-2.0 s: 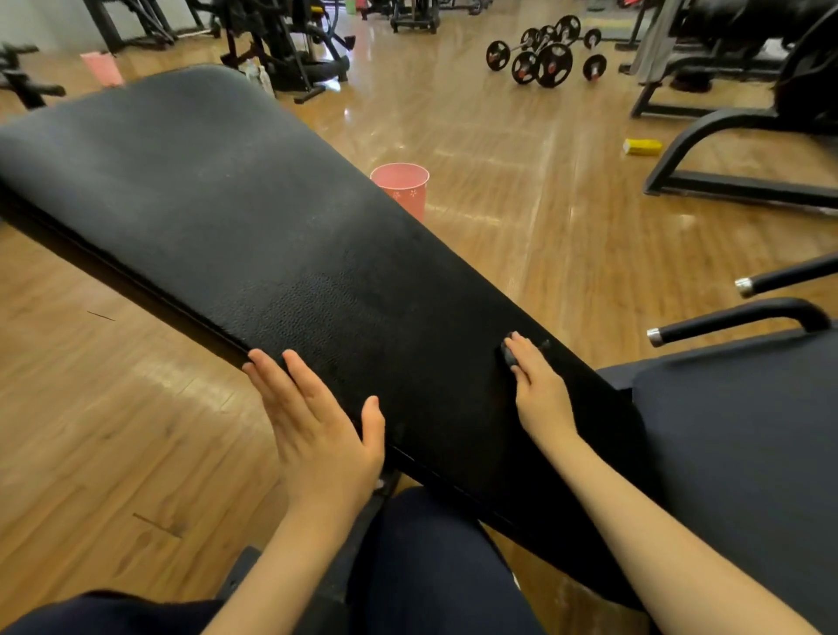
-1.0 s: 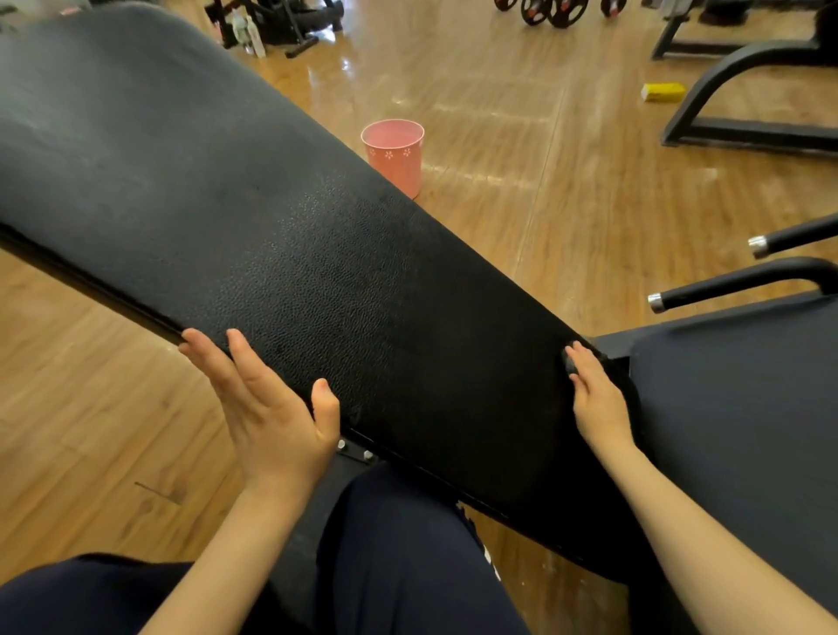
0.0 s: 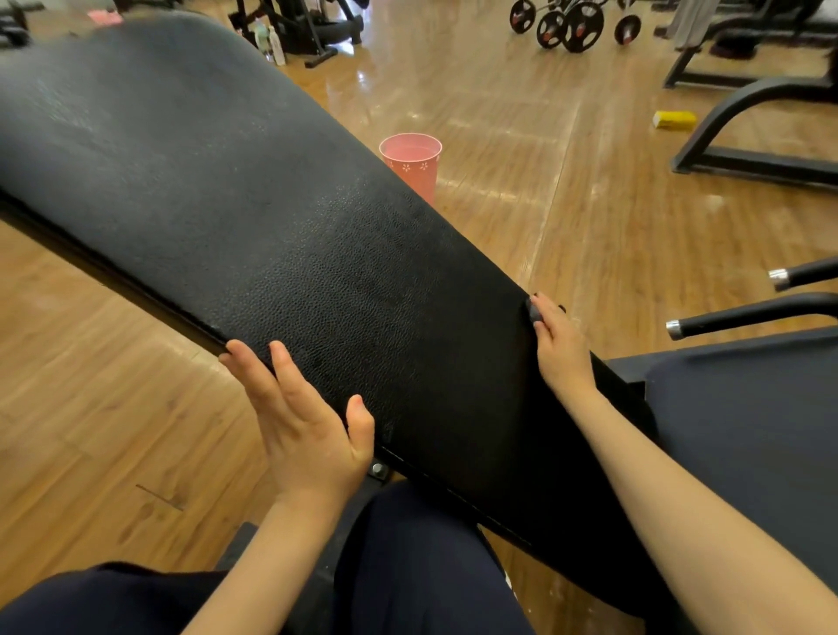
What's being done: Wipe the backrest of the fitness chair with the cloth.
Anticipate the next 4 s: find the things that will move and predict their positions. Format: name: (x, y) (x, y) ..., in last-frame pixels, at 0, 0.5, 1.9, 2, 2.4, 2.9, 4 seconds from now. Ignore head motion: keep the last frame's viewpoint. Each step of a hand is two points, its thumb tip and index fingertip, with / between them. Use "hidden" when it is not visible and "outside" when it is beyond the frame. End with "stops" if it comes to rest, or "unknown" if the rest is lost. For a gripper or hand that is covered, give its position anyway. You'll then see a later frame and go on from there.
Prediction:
dark gray cloth with purple trim: (536, 312) (580, 344) (390, 192) (390, 190) (270, 71) (235, 43) (193, 96)
left hand: (350, 386)/(277, 336) (352, 384)/(284, 333) (309, 338)/(215, 285) (310, 337)/(217, 286) (309, 337)/(224, 281) (310, 336)/(229, 275) (327, 349)/(236, 284)
right hand: (538, 320)/(534, 294) (586, 348)/(571, 341) (400, 210)/(378, 175) (401, 207)/(379, 175) (281, 85)/(258, 53) (250, 61)/(242, 64) (210, 122)/(179, 77)

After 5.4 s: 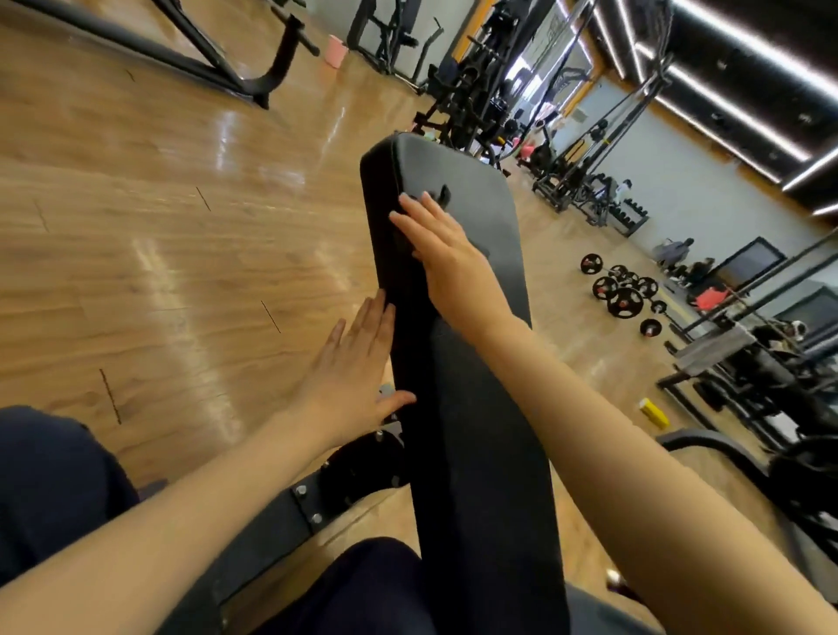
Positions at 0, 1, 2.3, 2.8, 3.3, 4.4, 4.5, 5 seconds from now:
dark gray cloth with purple trim: (439, 216) (429, 228) (453, 346) (461, 429) (462, 433) (465, 495) (459, 503) (476, 594)
left hand: (417, 385)/(386, 297) (421, 415)/(391, 337) (351, 389)/(362, 324) (351, 380)/(396, 319) (364, 386)/(400, 317) (420, 457)/(428, 386) (418, 460)/(427, 390) (404, 510)/(451, 444)
right hand: (430, 258)/(397, 215) (418, 188)/(372, 171) (411, 390)/(397, 380) (423, 482)/(406, 464) (410, 473)/(401, 461) (433, 526)/(423, 484) (434, 529)/(442, 481) (475, 617)/(493, 569)

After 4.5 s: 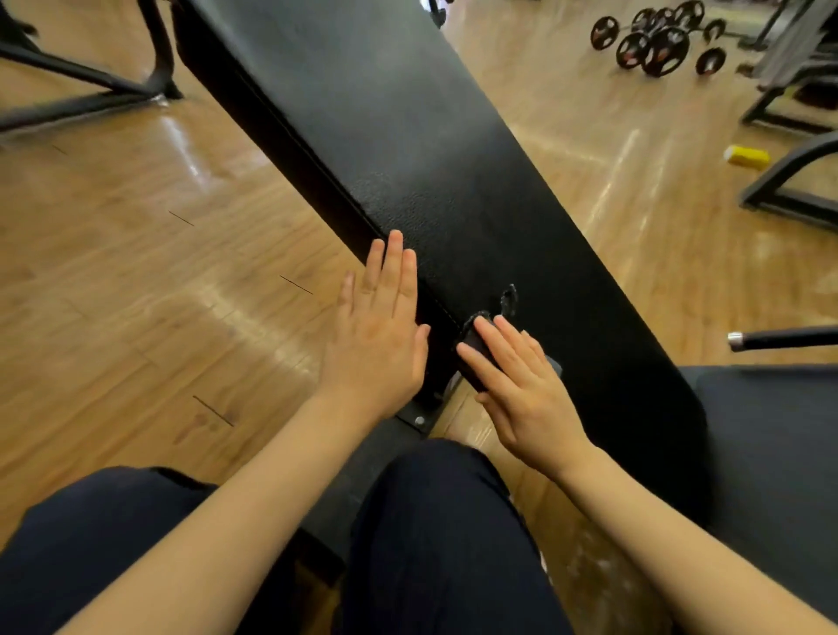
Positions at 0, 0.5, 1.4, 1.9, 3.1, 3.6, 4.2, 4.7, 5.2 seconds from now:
dark gray cloth with purple trim: (490, 343) (554, 412) (597, 484) (575, 461) (594, 488) (636, 526) (609, 480) (659, 555) (624, 520)
left hand: (424, 325)/(400, 255) (443, 376)/(449, 292) (446, 377)/(446, 289) (450, 387)/(446, 297) (463, 416)/(467, 326) (461, 418)/(468, 324) (475, 414)/(472, 323) (470, 435)/(496, 352) (494, 435)/(533, 348)
right hand: (475, 378)/(463, 332) (561, 431)/(562, 384) (597, 495)/(599, 449) (570, 481)/(580, 435) (580, 507)/(601, 458) (623, 545)/(651, 493) (596, 484)/(639, 434) (665, 577)/(674, 519) (624, 544)/(642, 491)

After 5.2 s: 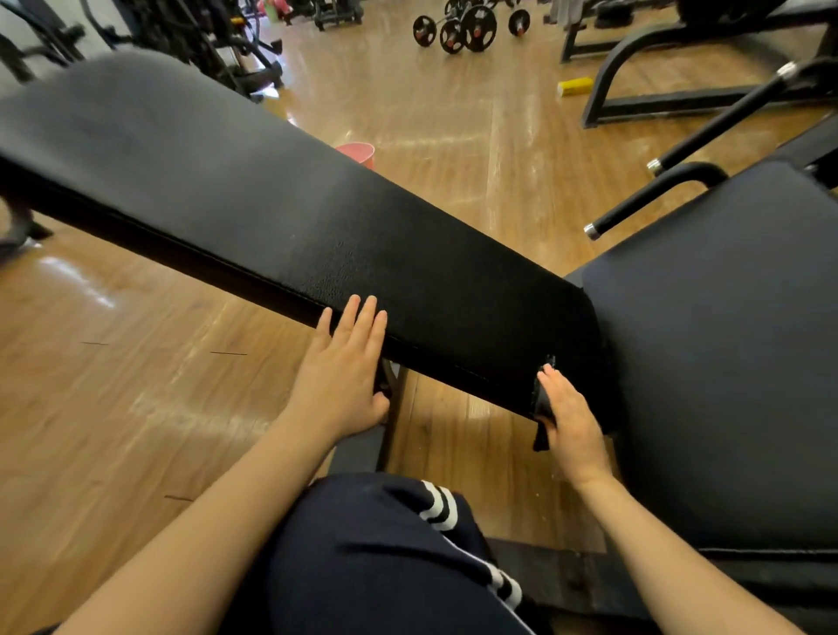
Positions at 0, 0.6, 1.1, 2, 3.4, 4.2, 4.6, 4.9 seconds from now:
dark gray cloth with purple trim: (542, 403) (569, 414) (570, 395) (535, 297) (556, 268) (554, 268) (524, 250) (559, 263)
left hand: (387, 377)/(384, 296) (395, 390)/(385, 303) (416, 359)/(404, 284) (454, 268)/(434, 229) (453, 276)/(430, 249) stops
right hand: (551, 422)/(543, 373) (580, 434)/(570, 388) (581, 398)/(568, 352) (535, 304)/(530, 274) (549, 263)/(542, 265) (554, 268)/(545, 270) (518, 255)/(514, 249) (552, 264)/(548, 270)

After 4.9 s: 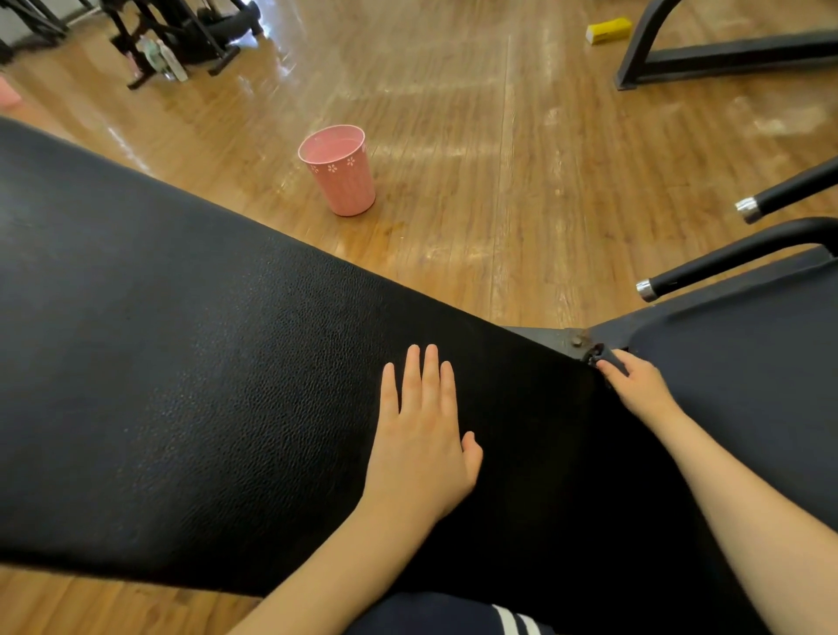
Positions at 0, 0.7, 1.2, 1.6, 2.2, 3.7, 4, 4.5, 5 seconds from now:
dark gray cloth with purple trim: (606, 359) (549, 337) (454, 296) (489, 310) (365, 256) (129, 152) (222, 190) (37, 110) (295, 216)
left hand: (466, 433)/(432, 373) (467, 432)/(433, 374) (464, 440)/(429, 386) (448, 409)/(434, 331) (250, 381)/(227, 328) (251, 382)/(233, 321) (251, 386)/(234, 328) (244, 374)/(198, 317) (244, 371)/(196, 319)
right hand: (597, 361)/(589, 365) (541, 337)/(538, 348) (448, 302)/(441, 308) (485, 311)/(479, 321) (360, 261)/(357, 266) (118, 168)/(136, 176) (215, 209)/(211, 201) (25, 131)/(41, 143) (274, 227)/(273, 221)

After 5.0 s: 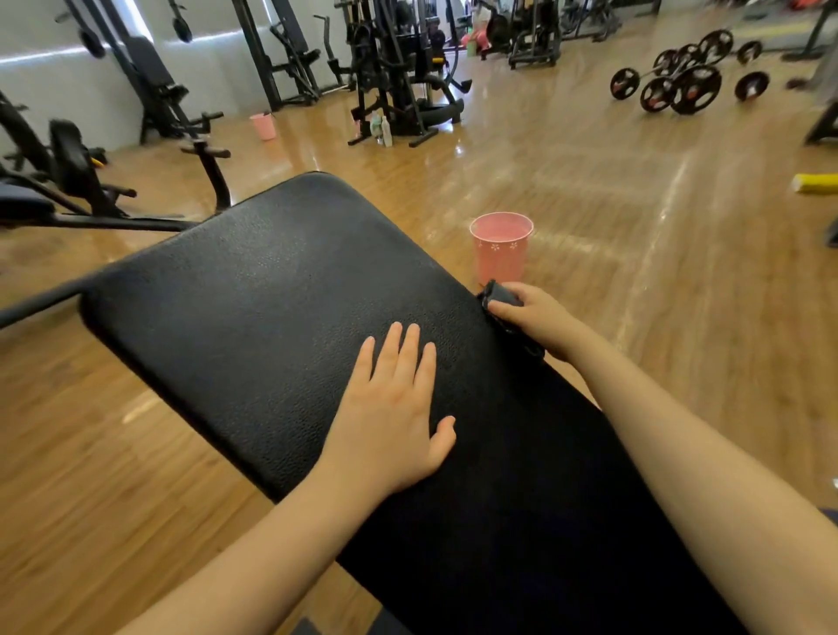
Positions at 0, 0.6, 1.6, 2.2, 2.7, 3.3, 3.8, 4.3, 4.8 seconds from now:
dark gray cloth with purple trim: (503, 301) (568, 368) (634, 423) (721, 504) (725, 510) outside (584, 533) (451, 455) (390, 459)
left hand: (444, 420)/(412, 361) (446, 421)/(413, 362) (450, 419)/(415, 358) (449, 435)/(431, 387) (543, 511)/(520, 454) (542, 515)/(516, 457) (488, 493)/(475, 414) (372, 513)/(356, 443) (380, 549)/(305, 443)
right hand: (485, 305)/(481, 298) (555, 382)/(541, 371) (620, 425)/(607, 422) (712, 513)/(699, 505) (716, 511)/(702, 503) outside (578, 562)/(580, 497) (451, 476)/(449, 411) (424, 474)/(376, 425)

